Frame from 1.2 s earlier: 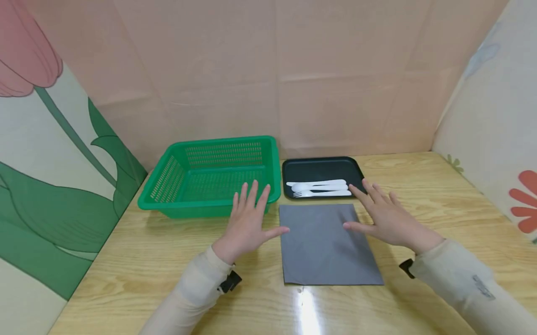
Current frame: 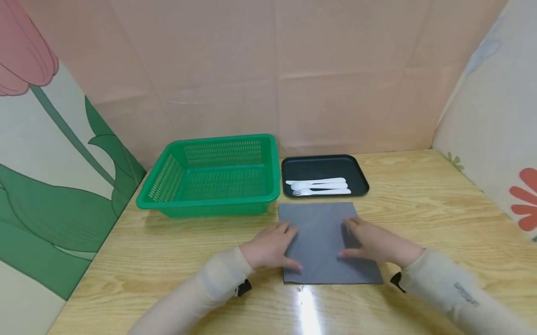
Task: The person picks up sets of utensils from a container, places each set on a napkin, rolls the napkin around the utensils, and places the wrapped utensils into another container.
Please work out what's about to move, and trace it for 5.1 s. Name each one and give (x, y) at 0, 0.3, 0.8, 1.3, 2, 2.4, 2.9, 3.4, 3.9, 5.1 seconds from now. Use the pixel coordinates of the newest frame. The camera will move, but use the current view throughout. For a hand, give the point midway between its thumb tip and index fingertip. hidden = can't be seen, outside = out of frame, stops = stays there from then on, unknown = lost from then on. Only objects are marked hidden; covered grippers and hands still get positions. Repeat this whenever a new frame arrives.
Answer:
right hand: (352, 238) (352, 244) (351, 249) (351, 249) (351, 249) (352, 248) stops

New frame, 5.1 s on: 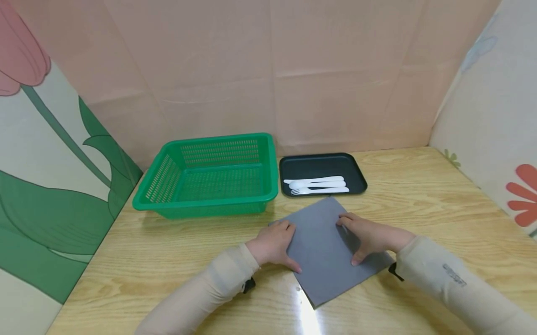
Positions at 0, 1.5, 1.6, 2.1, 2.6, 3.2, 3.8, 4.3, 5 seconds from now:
left hand: (307, 250) (309, 258) (310, 260) (311, 264) (311, 265) (312, 265) (312, 264) (311, 262) (312, 255)

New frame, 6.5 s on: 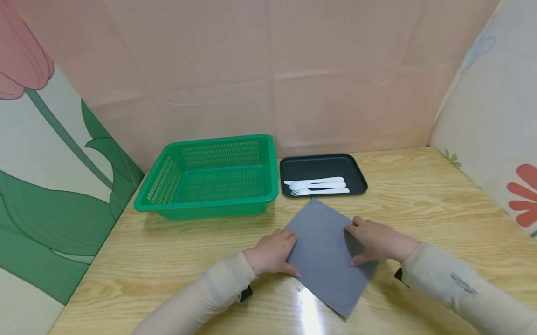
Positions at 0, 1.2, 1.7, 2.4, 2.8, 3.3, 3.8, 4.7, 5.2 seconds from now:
right hand: (358, 249) (355, 226) (355, 210) (351, 194) (349, 191) (345, 190) (339, 190) (335, 193) (335, 193)

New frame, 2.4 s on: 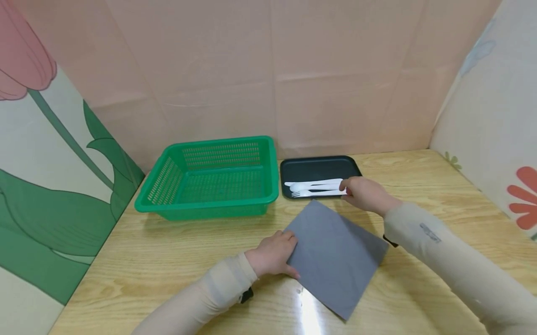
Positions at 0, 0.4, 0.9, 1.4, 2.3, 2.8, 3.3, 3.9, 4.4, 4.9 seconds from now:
right hand: (352, 196) (349, 193) (345, 191) (340, 192) stops

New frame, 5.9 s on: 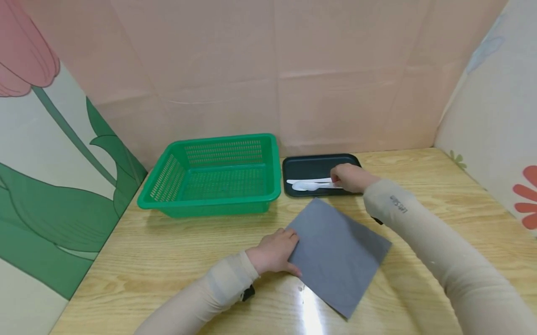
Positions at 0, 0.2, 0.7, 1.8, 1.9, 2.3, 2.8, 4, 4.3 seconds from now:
white plastic fork: (326, 185) (326, 185) (327, 185) (329, 190) (329, 191) (331, 192) (332, 194) (334, 200) (334, 202)
right hand: (344, 186) (345, 185) (345, 185) (345, 192) (346, 193) (347, 194) (347, 196) (350, 202) (350, 205)

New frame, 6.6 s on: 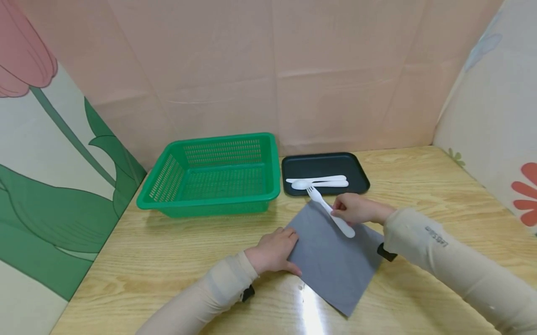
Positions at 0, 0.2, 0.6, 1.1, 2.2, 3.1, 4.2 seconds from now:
white plastic fork: (330, 211) (329, 212) (327, 214) (325, 216) (321, 223) (318, 226) (315, 226)
right hand: (343, 215) (342, 216) (340, 218) (337, 222) (332, 228) (330, 232) (327, 233)

